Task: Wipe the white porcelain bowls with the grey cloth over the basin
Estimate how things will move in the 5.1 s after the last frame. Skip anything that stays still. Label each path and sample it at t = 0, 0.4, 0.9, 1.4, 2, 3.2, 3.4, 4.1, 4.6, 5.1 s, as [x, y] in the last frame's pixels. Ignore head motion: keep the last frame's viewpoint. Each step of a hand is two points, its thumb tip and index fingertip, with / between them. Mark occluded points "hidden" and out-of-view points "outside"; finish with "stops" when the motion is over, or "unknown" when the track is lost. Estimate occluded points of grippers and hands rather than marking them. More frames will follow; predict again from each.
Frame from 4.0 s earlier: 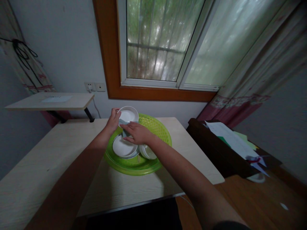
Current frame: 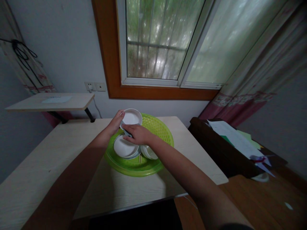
white porcelain bowl with pink flower: [131, 119] [129, 118] [131, 117] [130, 116] [129, 119] [128, 119] [130, 122] [131, 126] stops
grey cloth: [126, 131] [128, 125] [124, 126] [124, 126] [137, 119] [150, 117] [149, 121] [142, 121] [138, 122] [136, 118]
left hand: [125, 112]/[127, 112] [123, 111]/[125, 111] [123, 112]/[126, 112] [122, 111]/[124, 112] [124, 115]/[121, 113] [122, 114]/[122, 112] [124, 115]/[125, 114] [128, 117]/[128, 117] [128, 119]/[129, 116] [128, 123]/[128, 119]
right hand: [124, 138]/[122, 126] [126, 131]/[132, 130] [125, 133]/[125, 129] [129, 132]/[124, 127] [136, 127]/[134, 127] [153, 112]/[152, 111] [151, 115]/[151, 114] [145, 112]/[142, 116] [138, 121]/[136, 115] [139, 121]/[134, 114]

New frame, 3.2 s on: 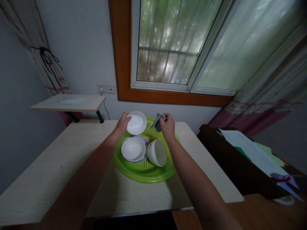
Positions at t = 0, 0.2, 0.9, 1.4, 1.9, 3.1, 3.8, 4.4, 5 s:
white porcelain bowl with pink flower: [136, 123] [138, 126] [139, 129] [139, 128] [139, 129] [142, 124] stops
grey cloth: [158, 122] [157, 126] [150, 126] [146, 127] [144, 122] [149, 128] [151, 127] [151, 125] [151, 128]
left hand: [131, 117]/[131, 115] [133, 119]/[133, 117] [137, 121]/[137, 120] [137, 123]/[138, 120] [136, 127]/[137, 122] [136, 129]/[136, 121] [135, 124]/[138, 119] [133, 125]/[136, 123] [135, 123]/[137, 121]
right hand: [161, 117]/[161, 116] [159, 120]/[159, 119] [154, 117]/[150, 121] [146, 125]/[144, 119] [147, 125]/[142, 118] [149, 128]/[146, 124] [150, 125]/[148, 124] [151, 126]/[150, 121] [151, 125]/[149, 124]

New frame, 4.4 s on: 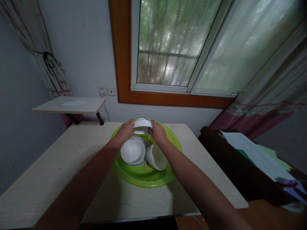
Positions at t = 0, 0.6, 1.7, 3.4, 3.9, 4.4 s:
right hand: [151, 129]/[149, 123] [151, 127]/[149, 126] [147, 129]/[143, 118] [147, 128]/[144, 122] [154, 121]/[156, 119] [146, 125]/[145, 122]

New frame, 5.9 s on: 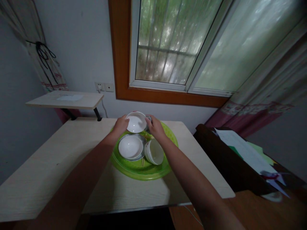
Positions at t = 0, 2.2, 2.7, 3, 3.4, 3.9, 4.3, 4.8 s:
white porcelain bowl with pink flower: [136, 122] [155, 131] stops
white porcelain bowl: [130, 146] hidden [134, 119] [134, 120] [135, 122] [135, 123] [134, 122] [132, 120]
grey cloth: [148, 123] [155, 128] [153, 120] [152, 122] [135, 121] [134, 121] [136, 122] [131, 127]
right hand: [146, 118]/[145, 117] [156, 126]/[156, 121] [156, 114]/[157, 109] [153, 109]/[156, 105] [133, 129]/[138, 132] [130, 137]/[129, 127] [130, 137]/[135, 130] [128, 141]/[127, 129]

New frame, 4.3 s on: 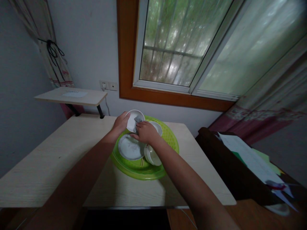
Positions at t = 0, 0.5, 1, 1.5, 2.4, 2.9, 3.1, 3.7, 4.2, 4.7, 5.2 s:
grey cloth: [138, 121] [132, 126] [133, 128] [130, 131] [128, 131] [139, 119] [132, 129] [134, 124] [132, 128] [129, 129] [130, 129]
right hand: [130, 136]/[136, 129] [129, 139]/[128, 128] [133, 137]/[131, 129] [128, 137]/[128, 128] [127, 137]/[127, 127] [130, 134]/[136, 124] [127, 139]/[130, 128] [129, 136]/[133, 121] [130, 136]/[133, 132] [127, 135]/[127, 126] [127, 136]/[129, 123]

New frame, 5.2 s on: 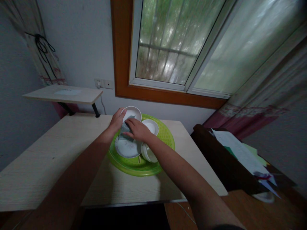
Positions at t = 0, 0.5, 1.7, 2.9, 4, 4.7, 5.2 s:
grey cloth: [126, 127] [131, 121] [129, 125] [130, 123] [125, 127] [125, 128] [127, 130]
right hand: [123, 134]/[125, 121] [127, 130]/[132, 117] [125, 133]/[131, 119] [126, 131]/[132, 121] [127, 128]/[131, 124] [125, 133]/[124, 122] [127, 132]/[128, 122]

